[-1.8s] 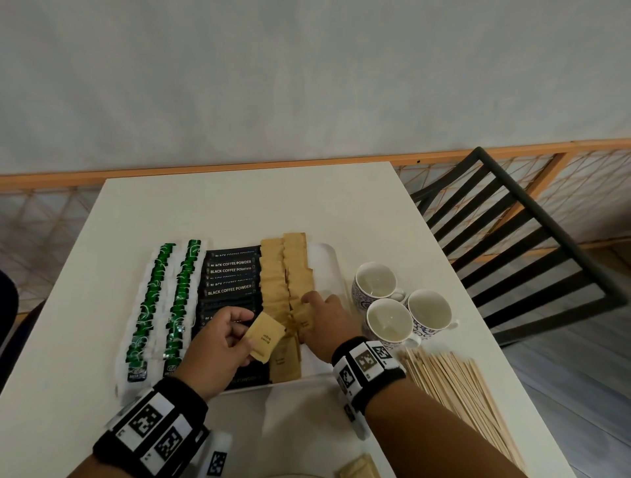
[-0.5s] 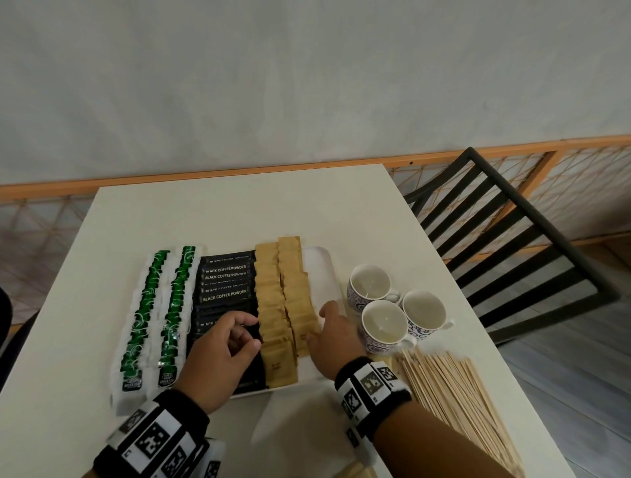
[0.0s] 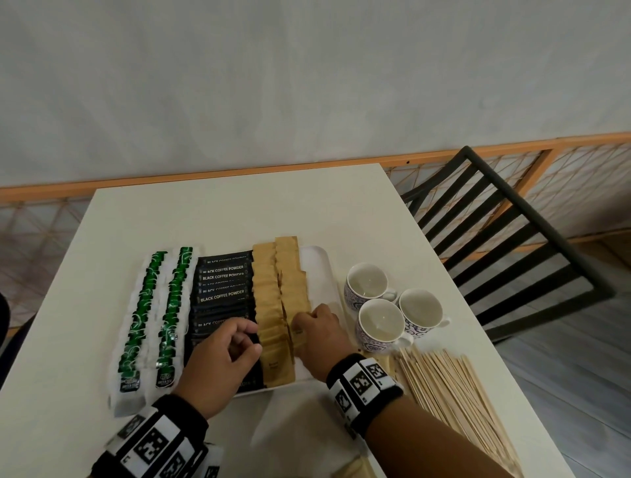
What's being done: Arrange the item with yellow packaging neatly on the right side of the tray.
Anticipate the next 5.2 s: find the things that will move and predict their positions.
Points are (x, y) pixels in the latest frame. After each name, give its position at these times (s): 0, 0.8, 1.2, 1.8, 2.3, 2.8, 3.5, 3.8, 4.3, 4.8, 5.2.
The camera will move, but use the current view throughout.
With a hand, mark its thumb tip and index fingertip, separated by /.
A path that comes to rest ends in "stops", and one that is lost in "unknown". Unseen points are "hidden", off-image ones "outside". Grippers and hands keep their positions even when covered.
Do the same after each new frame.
yellow paper packet: (355, 469) outside (361, 466) (283, 398) (246, 386) (255, 371) (285, 391) (312, 357) (302, 354) (308, 354) (308, 354)
yellow paper packet: hidden (389, 409) (386, 414) (356, 399) (304, 338) (302, 335) (306, 339) (306, 339) hidden hidden hidden
left hand: (259, 347)/(260, 334) outside/(371, 445) outside/(353, 444) (286, 407)/(285, 377) (249, 387)/(245, 356) (243, 380)/(244, 352) (259, 377)/(268, 373) (240, 365)/(247, 357) (243, 375)/(247, 364) (248, 382)/(253, 376) (273, 392)/(278, 376)
right hand: (297, 349)/(293, 327) outside (381, 424)/(388, 396) (361, 407)/(361, 398) (314, 340)/(310, 316) (310, 336)/(307, 310) (278, 394)/(308, 391) (308, 351)/(325, 356) (304, 363)/(303, 336) (318, 370)/(324, 350) (374, 367)/(378, 363)

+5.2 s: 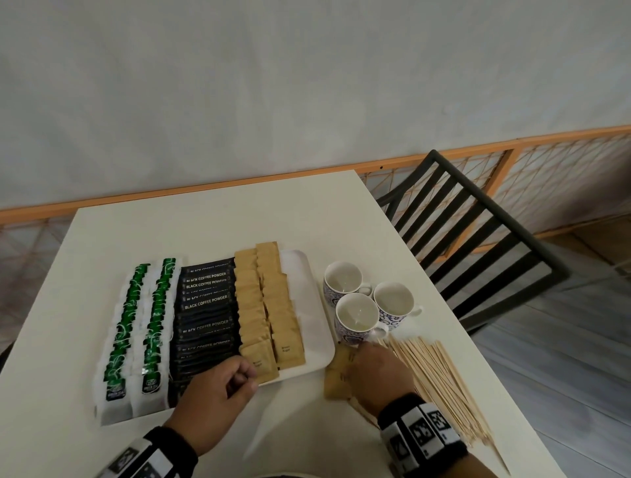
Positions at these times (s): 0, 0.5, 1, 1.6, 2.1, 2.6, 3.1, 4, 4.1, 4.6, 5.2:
yellow paper packet: (346, 356) (329, 378) (279, 368) (289, 350) (287, 351) (288, 351) (288, 351) hidden hidden hidden hidden
yellow paper packet: (336, 384) (336, 384) (336, 384) (336, 384) (336, 384) (320, 392) (300, 398) (286, 355) stops
left hand: (257, 386)/(260, 370) (259, 391)/(262, 386) (266, 362)/(269, 376) (253, 374)/(258, 373) (251, 378)/(256, 376) (260, 379)/(264, 380) (259, 383)/(262, 384) (257, 381)/(261, 384) (257, 382)/(259, 385) stops
right hand: (354, 358)/(358, 354) (334, 380)/(341, 372) (292, 332)/(284, 345) (293, 346)/(307, 351) (293, 347)/(301, 328) (321, 403)/(330, 364) (307, 398)/(312, 389) (289, 351)/(288, 338) (290, 348)/(288, 335) (283, 351)/(303, 326) (338, 378)/(335, 362)

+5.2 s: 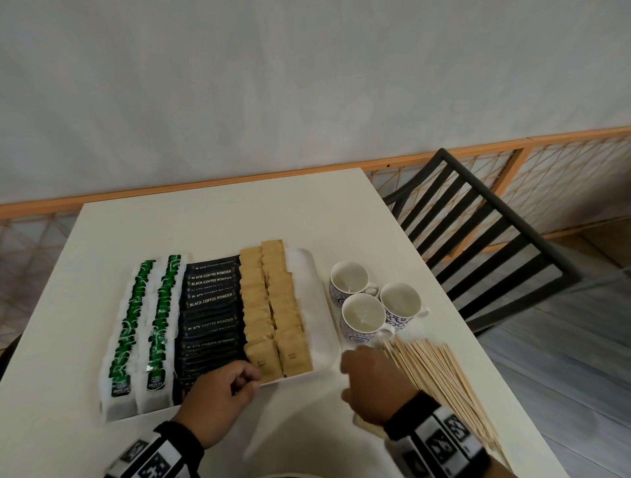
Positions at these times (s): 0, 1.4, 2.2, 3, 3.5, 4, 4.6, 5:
yellow paper packet: (369, 425) (284, 368) (296, 355) stops
left hand: (258, 385)/(261, 385) (273, 348)/(276, 364) (284, 360)/(286, 333) (272, 377)/(288, 350) (250, 371)/(258, 353) unknown
right hand: (343, 380)/(340, 363) (293, 340)/(279, 373) (304, 359)/(318, 365) (301, 347)/(306, 346) (291, 357)/(309, 346) unknown

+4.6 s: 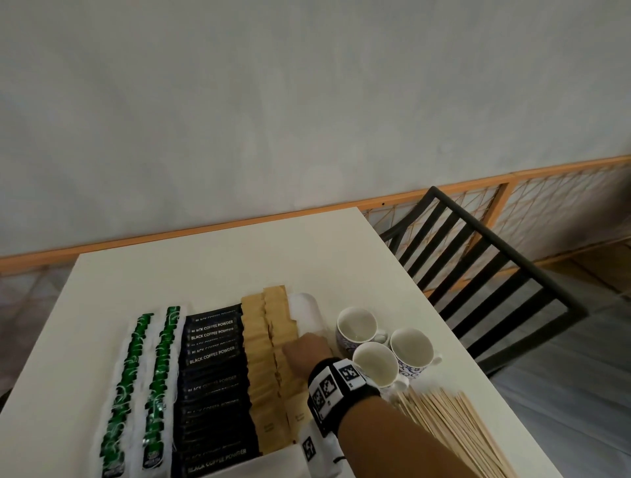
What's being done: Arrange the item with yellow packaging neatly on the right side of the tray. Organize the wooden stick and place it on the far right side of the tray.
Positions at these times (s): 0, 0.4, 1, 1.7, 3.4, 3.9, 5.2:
bundle of wooden stir sticks: (458, 429) (458, 429) (458, 429) hidden hidden (262, 443) outside

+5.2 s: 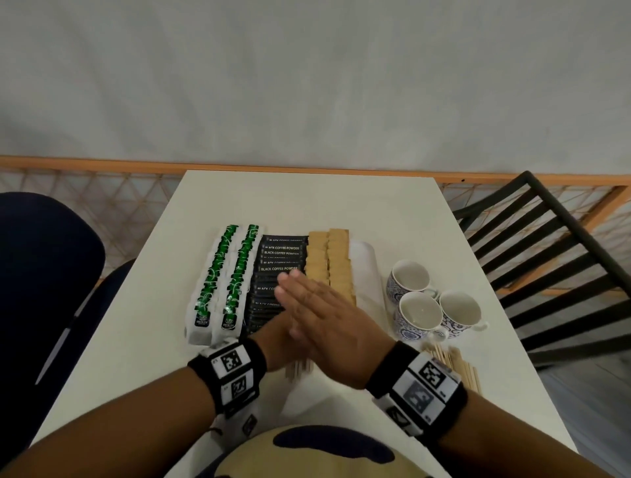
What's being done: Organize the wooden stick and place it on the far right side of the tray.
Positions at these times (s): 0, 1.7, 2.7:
bundle of wooden stir sticks: (297, 353) (298, 323) (304, 361)
right hand: (293, 326)/(282, 286) (300, 363)/(303, 290) (313, 364)/(303, 305)

